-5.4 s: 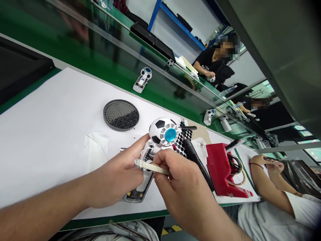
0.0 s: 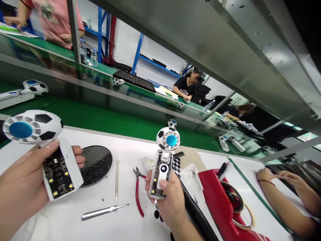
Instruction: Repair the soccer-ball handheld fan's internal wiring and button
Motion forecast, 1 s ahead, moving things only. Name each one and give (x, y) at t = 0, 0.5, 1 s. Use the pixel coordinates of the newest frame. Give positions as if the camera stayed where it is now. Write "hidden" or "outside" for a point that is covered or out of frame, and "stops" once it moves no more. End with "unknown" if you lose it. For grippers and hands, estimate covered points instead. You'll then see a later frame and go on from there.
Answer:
soccer-ball handheld fan with exposed circuit board: hidden (55, 157) (58, 167)

